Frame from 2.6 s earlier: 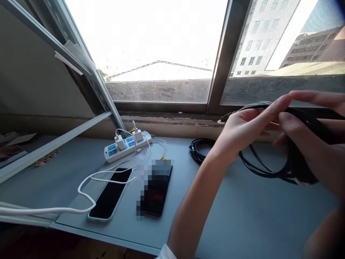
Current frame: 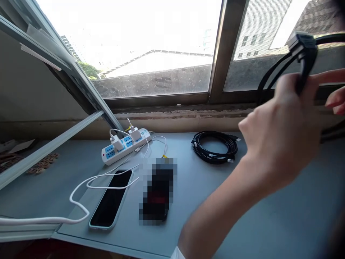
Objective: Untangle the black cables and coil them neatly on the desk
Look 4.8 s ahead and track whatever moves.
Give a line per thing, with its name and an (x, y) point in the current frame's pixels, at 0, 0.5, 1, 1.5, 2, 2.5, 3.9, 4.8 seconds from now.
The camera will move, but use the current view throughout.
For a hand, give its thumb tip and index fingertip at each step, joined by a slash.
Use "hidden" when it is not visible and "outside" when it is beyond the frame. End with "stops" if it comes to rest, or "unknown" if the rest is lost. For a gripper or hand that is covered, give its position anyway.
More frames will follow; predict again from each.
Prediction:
thick black HDMI cable: (299, 76) (303, 78) (307, 80) (336, 90) (283, 81) (288, 85) outside (314, 81)

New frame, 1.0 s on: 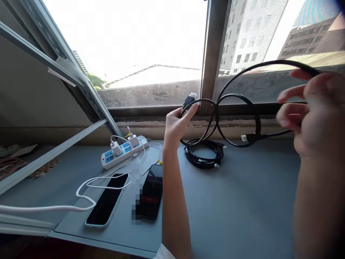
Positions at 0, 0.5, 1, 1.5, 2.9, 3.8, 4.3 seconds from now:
thick black HDMI cable: (248, 104) (254, 113) (232, 105) (230, 109) (275, 146) (243, 107) (224, 106)
left hand: (197, 101)/(181, 122) (239, 85)/(219, 124) (173, 90)/(164, 119) (168, 80)/(163, 125) (240, 91)/(234, 117) (180, 90)/(185, 103) (172, 91)/(169, 100)

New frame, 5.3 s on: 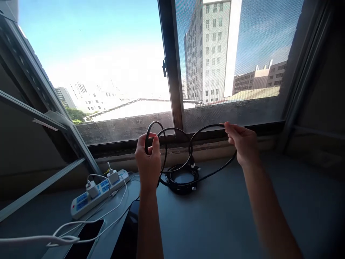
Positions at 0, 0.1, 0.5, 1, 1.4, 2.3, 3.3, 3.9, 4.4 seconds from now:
thick black HDMI cable: (189, 150) (185, 147) (184, 158) (201, 175) (192, 180) (207, 161) (201, 162) (192, 187) (166, 160)
left hand: (158, 136)/(158, 138) (154, 136)/(153, 137) (146, 136)/(151, 132) (103, 148)/(111, 142) (118, 141)/(127, 134) (119, 146)/(121, 146) (130, 145)/(138, 166) (95, 148)/(110, 162) (84, 150)/(114, 171)
right hand: (225, 124)/(221, 127) (235, 119)/(230, 123) (223, 131)/(219, 137) (246, 133)/(268, 148) (243, 136)/(209, 149) (241, 126)/(237, 151) unknown

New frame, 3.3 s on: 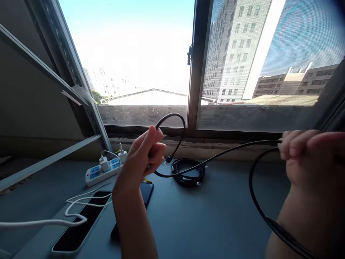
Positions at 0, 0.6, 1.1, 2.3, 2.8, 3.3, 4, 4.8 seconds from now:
thick black HDMI cable: (226, 155) (208, 179) (185, 146) (216, 143) (209, 159) (209, 155) (208, 168) (188, 141)
left hand: (153, 124)/(156, 147) (116, 123)/(127, 139) (112, 118)/(135, 146) (196, 131)/(192, 144) (207, 139)/(189, 153) (183, 125)/(187, 142) (132, 118)/(138, 127) (125, 118)/(143, 120)

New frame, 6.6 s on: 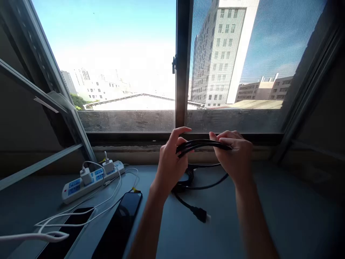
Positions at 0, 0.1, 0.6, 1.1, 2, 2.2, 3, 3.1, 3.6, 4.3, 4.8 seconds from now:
thick black HDMI cable: (204, 164) (204, 153) (197, 148) (206, 144) (195, 144) (194, 148) (195, 156) (194, 156) (191, 158) (191, 164) (178, 173)
left hand: (186, 151)/(191, 132) (182, 146)/(187, 137) (175, 133)/(173, 150) (198, 156)/(203, 182) (179, 136)/(179, 142) (180, 138)/(181, 146) (178, 140)/(185, 150) (179, 140)/(186, 150) (183, 135)/(182, 155) (178, 135)/(175, 152) (168, 165)/(165, 165)
right hand: (209, 136)/(214, 152) (215, 134)/(219, 150) (207, 140)/(222, 156) (216, 142)/(236, 166) (201, 137)/(213, 116) (205, 135)/(207, 122) (201, 138)/(197, 133) (199, 139)/(196, 134) (191, 142)/(195, 152) (189, 142)/(189, 140) (185, 159)/(186, 161)

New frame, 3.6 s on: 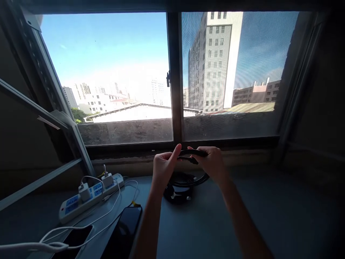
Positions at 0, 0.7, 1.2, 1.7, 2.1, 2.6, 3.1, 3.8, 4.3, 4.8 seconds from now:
thick black HDMI cable: (189, 167) (189, 174) (179, 183) (181, 184) stops
left hand: (179, 145)/(180, 164) (175, 146)/(173, 162) (168, 175)/(166, 175) (168, 180)/(164, 174) (168, 175)/(166, 175) (162, 172)/(162, 174) (162, 172)/(161, 173) (163, 172)/(162, 173) (161, 171)/(164, 176) (202, 195)/(192, 183)
right hand: (188, 151)/(193, 161) (186, 151)/(186, 150) (185, 168)/(186, 170) (186, 173)/(187, 171) (188, 170)/(190, 169) (196, 168)/(195, 168) stops

